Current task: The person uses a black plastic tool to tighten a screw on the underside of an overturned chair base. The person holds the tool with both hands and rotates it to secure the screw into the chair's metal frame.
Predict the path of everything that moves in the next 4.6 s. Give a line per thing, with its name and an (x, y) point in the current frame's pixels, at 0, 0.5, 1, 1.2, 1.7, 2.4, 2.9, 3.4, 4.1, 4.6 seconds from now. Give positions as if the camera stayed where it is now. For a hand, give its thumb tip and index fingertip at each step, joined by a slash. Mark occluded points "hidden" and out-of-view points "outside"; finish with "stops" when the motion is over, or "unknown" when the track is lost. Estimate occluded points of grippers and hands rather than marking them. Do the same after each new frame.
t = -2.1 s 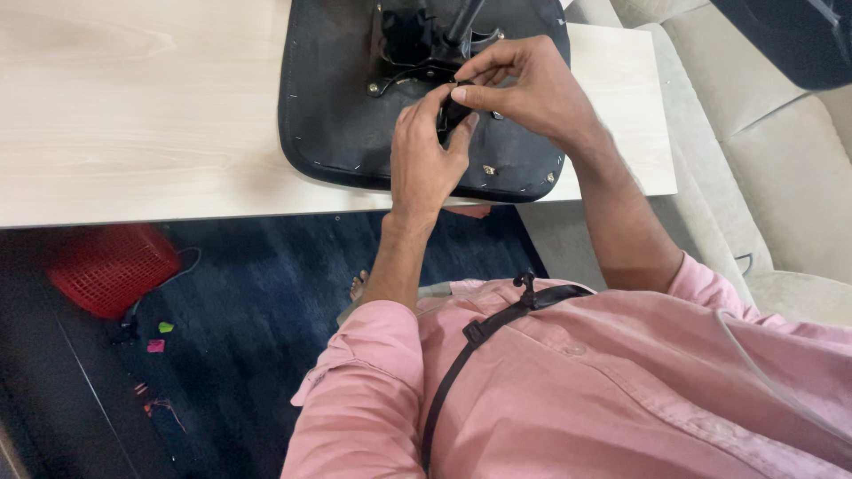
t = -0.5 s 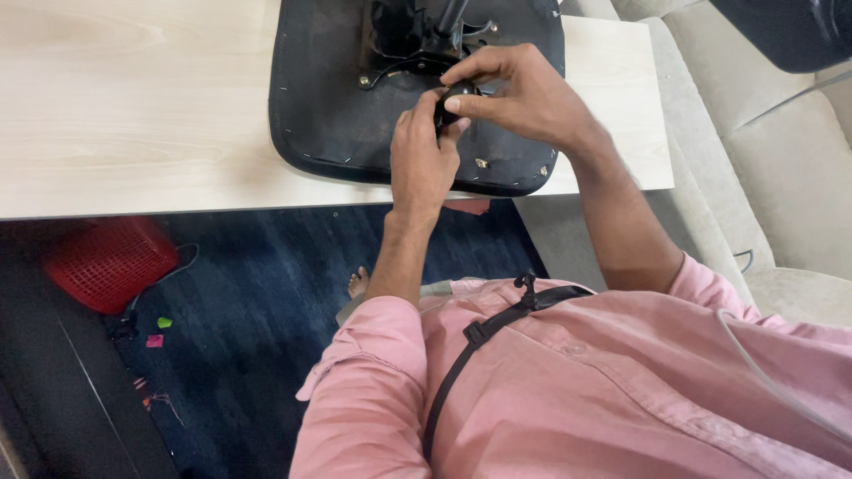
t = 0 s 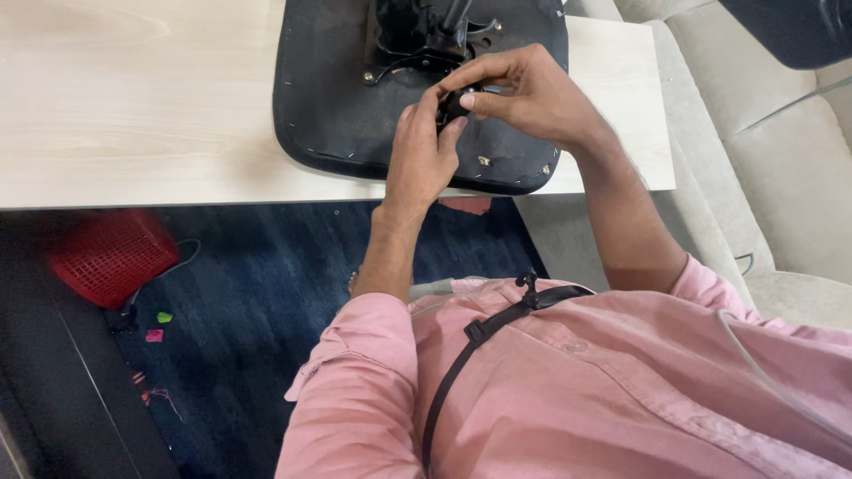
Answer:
left hand: (466, 120)/(448, 87) (479, 126)/(443, 78) (476, 122)/(445, 88) (473, 125)/(444, 75) (481, 129)/(438, 76) (474, 126)/(443, 68) (483, 129)/(439, 67) (476, 122)/(441, 75) (476, 115)/(455, 84) (477, 115)/(456, 85)
right hand: (461, 101)/(446, 85) (456, 92)/(458, 79) (451, 104)/(449, 83) (462, 102)/(450, 84) (457, 107)/(457, 80) (467, 105)/(451, 91) (460, 106)/(453, 91) (456, 98)/(458, 85) (450, 88)/(469, 90) (464, 88)/(466, 75)

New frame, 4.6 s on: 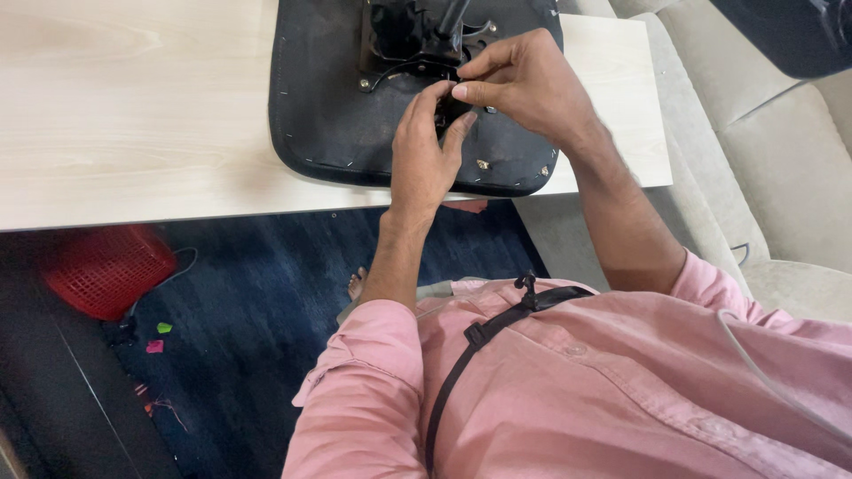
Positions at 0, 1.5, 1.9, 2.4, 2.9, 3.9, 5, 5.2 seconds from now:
left hand: (473, 115)/(451, 85) (466, 114)/(432, 101) (469, 118)/(441, 89) (471, 120)/(448, 104) (460, 116)/(441, 78) (470, 120)/(445, 89) stops
right hand: (459, 89)/(462, 75) (446, 104)/(436, 85) (440, 94)/(456, 87) (436, 90)/(475, 99) (458, 108)/(441, 69) (465, 114)/(454, 83) stops

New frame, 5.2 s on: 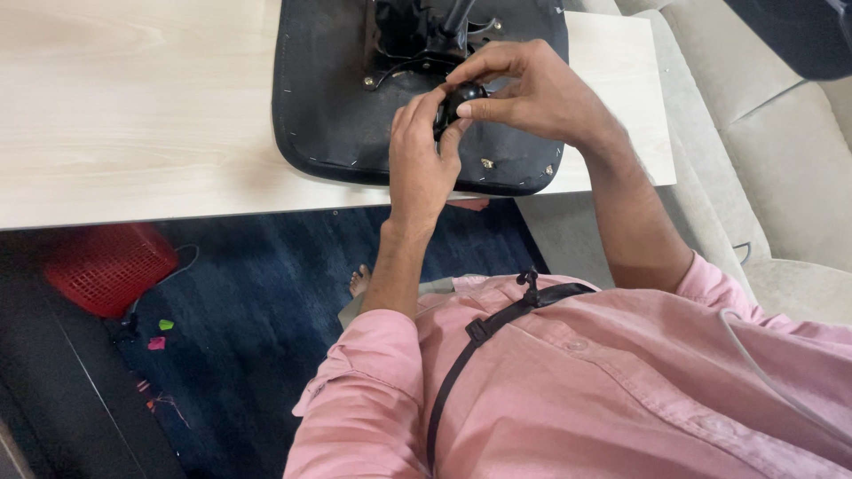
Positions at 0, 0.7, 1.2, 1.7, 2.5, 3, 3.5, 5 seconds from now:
black-handled screwdriver: (455, 105) (453, 113) (452, 119) (447, 115) (454, 121) (450, 121) stops
left hand: (468, 120)/(449, 90) (472, 120)/(449, 87) (473, 128)/(445, 92) (464, 122)/(445, 89) (470, 126)/(451, 100) (473, 131)/(442, 109) (469, 130)/(431, 99) (474, 127)/(445, 101)
right hand: (461, 114)/(452, 81) (462, 110)/(447, 89) (463, 118)/(450, 95) (449, 103)/(462, 84) (463, 107)/(467, 94) (458, 109)/(459, 98) (454, 113)/(451, 95) (454, 109)/(449, 89)

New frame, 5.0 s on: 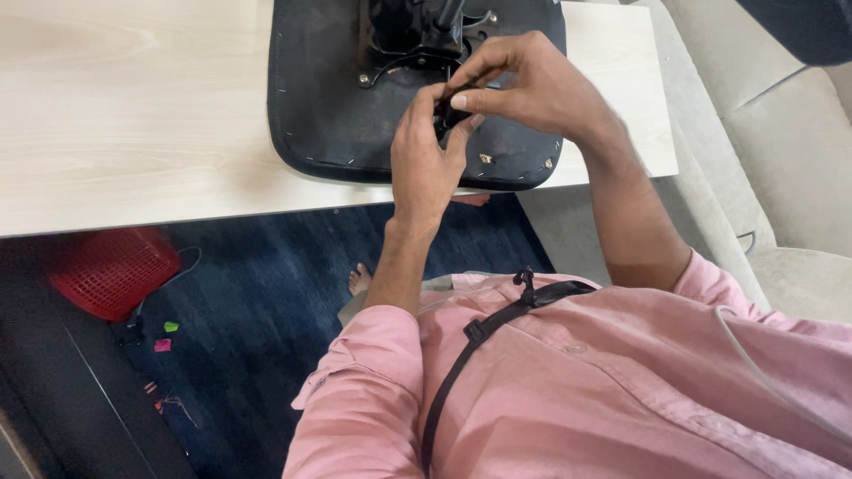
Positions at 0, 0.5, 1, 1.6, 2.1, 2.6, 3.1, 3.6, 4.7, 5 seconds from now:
left hand: (479, 119)/(449, 92) (471, 110)/(454, 74) (474, 111)/(448, 75) (477, 126)/(444, 93) (474, 117)/(440, 84) (451, 128)/(436, 110) (426, 135)/(412, 136) (430, 141)/(422, 147) (450, 120)/(429, 103) (456, 117)/(427, 106)
right hand: (459, 100)/(454, 80) (463, 101)/(454, 75) (461, 108)/(448, 82) (454, 97)/(454, 80) (453, 104)/(447, 82) (463, 96)/(453, 76) (460, 95)/(446, 76) (440, 99)/(449, 83) (457, 91)/(434, 79) (441, 96)/(436, 71)

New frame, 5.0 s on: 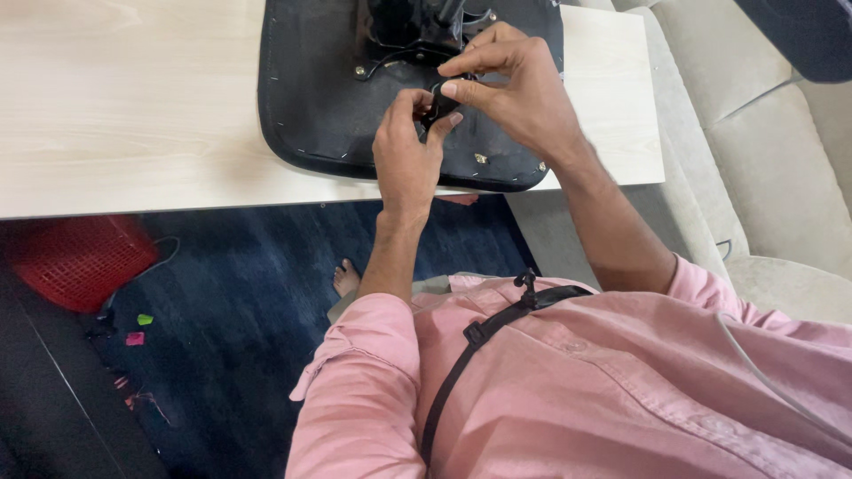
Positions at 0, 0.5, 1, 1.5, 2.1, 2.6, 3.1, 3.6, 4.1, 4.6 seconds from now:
left hand: (457, 114)/(429, 101) (461, 105)/(427, 87) (476, 101)/(436, 76) (477, 107)/(443, 73) (472, 109)/(443, 86) (479, 108)/(447, 81) (474, 107)/(447, 78) (476, 112)/(448, 84) (470, 108)/(452, 72) (484, 117)/(450, 74)
right hand: (446, 91)/(442, 65) (465, 96)/(432, 74) (467, 86)/(443, 71) (445, 83)/(465, 78) (454, 85)/(472, 73) (454, 93)/(458, 68) (459, 93)/(460, 63) (465, 105)/(448, 75) (472, 91)/(458, 67) (468, 94)/(463, 73)

